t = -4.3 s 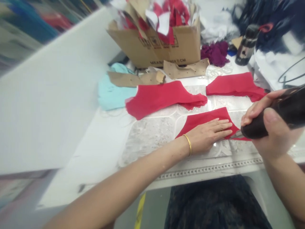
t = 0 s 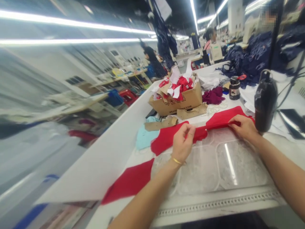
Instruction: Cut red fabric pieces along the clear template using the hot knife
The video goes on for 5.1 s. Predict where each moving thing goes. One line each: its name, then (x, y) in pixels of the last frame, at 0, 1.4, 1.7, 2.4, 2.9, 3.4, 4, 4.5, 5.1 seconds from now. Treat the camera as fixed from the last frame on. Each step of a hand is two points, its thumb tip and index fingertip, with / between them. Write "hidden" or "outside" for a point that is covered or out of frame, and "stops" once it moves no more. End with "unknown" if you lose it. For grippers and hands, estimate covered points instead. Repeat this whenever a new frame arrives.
red fabric piece: (223, 119) (199, 157) (201, 159) (209, 165) (205, 166) (205, 166) (205, 166) (205, 166) hidden
sheer red fabric piece: (169, 137) (169, 137) (169, 137) (169, 137) (171, 137) (171, 137) (180, 136) (197, 183) (203, 167)
left hand: (194, 127)/(194, 133) (220, 171)/(218, 170) (215, 168)/(219, 164) (202, 158)/(205, 149) (202, 136)/(201, 138) (201, 136)/(203, 136) (171, 142)/(177, 138) (183, 177)/(178, 181) (188, 158)/(188, 151)
right hand: (229, 124)/(228, 125) (229, 131)/(228, 128) (229, 131)/(229, 130) (231, 137)/(234, 133) (224, 133)/(225, 134) (208, 134)/(204, 133) (216, 138)/(219, 141) (235, 144)/(238, 147) (233, 137)/(234, 139)

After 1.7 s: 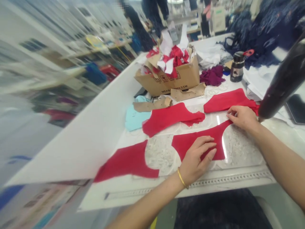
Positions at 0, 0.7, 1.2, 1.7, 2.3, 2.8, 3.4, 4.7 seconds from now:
black hot knife: (282, 83) (282, 83) (282, 83) (282, 83) (282, 83) (282, 83) (282, 83) (265, 76)
red fabric piece: (198, 141) (205, 147) (201, 148) (201, 148) (201, 148) (201, 148) hidden hidden
sheer red fabric piece: (168, 118) (168, 118) (165, 118) (164, 118) (175, 117) (194, 163) (201, 149) (193, 144)
left hand: (213, 150)/(216, 146) (199, 140)/(203, 131) (199, 119)/(198, 121) (198, 118)/(200, 119) (164, 124)/(172, 120) (179, 158)/(173, 162) (184, 140)/(184, 133) (239, 145)/(235, 127)
right hand: (228, 115)/(228, 114) (229, 121)/(233, 118) (222, 117)/(223, 117) (206, 117)/(201, 116) (216, 120)/(219, 124) (235, 128)/(238, 131) (234, 121)/(235, 122) (234, 91)/(246, 85)

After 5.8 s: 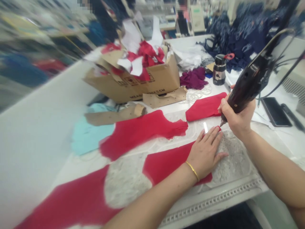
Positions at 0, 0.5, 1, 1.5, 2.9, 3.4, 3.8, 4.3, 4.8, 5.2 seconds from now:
black hot knife: (249, 85) (246, 86) (261, 84) (261, 91) hidden (255, 142) (242, 152) (224, 166) (151, 180) (139, 187)
left hand: (229, 154)/(221, 133) (229, 154)/(222, 133) (221, 154)/(216, 134) (215, 170)/(211, 144) (200, 192)/(200, 163) (199, 200)/(197, 167) (199, 203)/(198, 167) (148, 190)/(167, 176) (149, 189)/(164, 178) (149, 190)/(163, 181)
right hand: (221, 100)/(232, 94) (220, 102)/(231, 95) (228, 99)/(239, 89) (227, 105)/(241, 95) unknown

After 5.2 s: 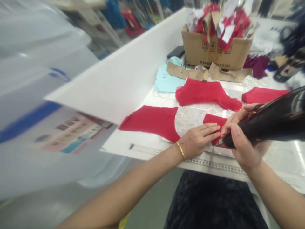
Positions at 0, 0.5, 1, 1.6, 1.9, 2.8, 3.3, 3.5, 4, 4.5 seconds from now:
black hot knife: (269, 120) (276, 127) (269, 120) (282, 132) (294, 135) (295, 118) (250, 73) (247, 69) (246, 76) (249, 85)
left hand: (208, 137)/(220, 135) (204, 134)/(218, 132) (206, 135)/(218, 133) (204, 133)/(217, 131) (204, 133)/(217, 132) (202, 137)/(212, 135) (199, 139)/(213, 134) (200, 140)/(212, 135) (201, 140)/(213, 136) (195, 132)/(205, 128)
right hand: (227, 126)/(243, 112) (240, 126)/(252, 113) (226, 125)/(237, 112) (245, 128)/(261, 115) (262, 129)/(280, 119) (265, 113)/(284, 104) (219, 83)/(230, 74) (215, 82)/(225, 74) (208, 89)/(217, 90) (212, 96)/(216, 97)

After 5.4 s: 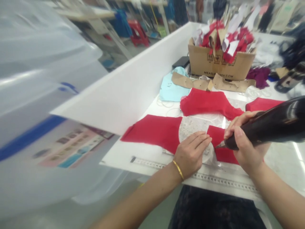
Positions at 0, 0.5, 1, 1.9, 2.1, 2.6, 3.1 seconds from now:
black hot knife: (272, 125) (272, 94) (277, 98) (285, 105) outside outside outside
left hand: (200, 145)/(213, 140) (203, 151)/(218, 149) (204, 152)/(218, 149) (238, 151)/(242, 149) (239, 151)/(245, 149) (239, 152)/(244, 151) (245, 156)/(252, 153)
right hand: (231, 128)/(244, 117) (239, 100)/(250, 97) unknown

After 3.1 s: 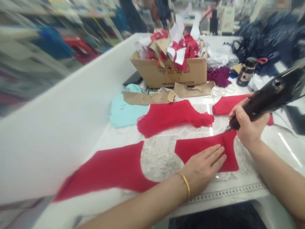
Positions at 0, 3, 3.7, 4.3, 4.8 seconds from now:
black hot knife: (268, 101) (264, 96) (263, 110) stops
sheer red fabric piece: (210, 149) (212, 158) (183, 202) (41, 215) (119, 167)
left hand: (216, 162)/(225, 155) (190, 156)/(184, 159) outside (16, 184)/(44, 182) (48, 198)/(67, 189)
right hand: (235, 107)/(244, 100) (258, 98)/(287, 89) (200, 139)/(196, 135) (159, 162)/(163, 163) (210, 144)/(210, 143)

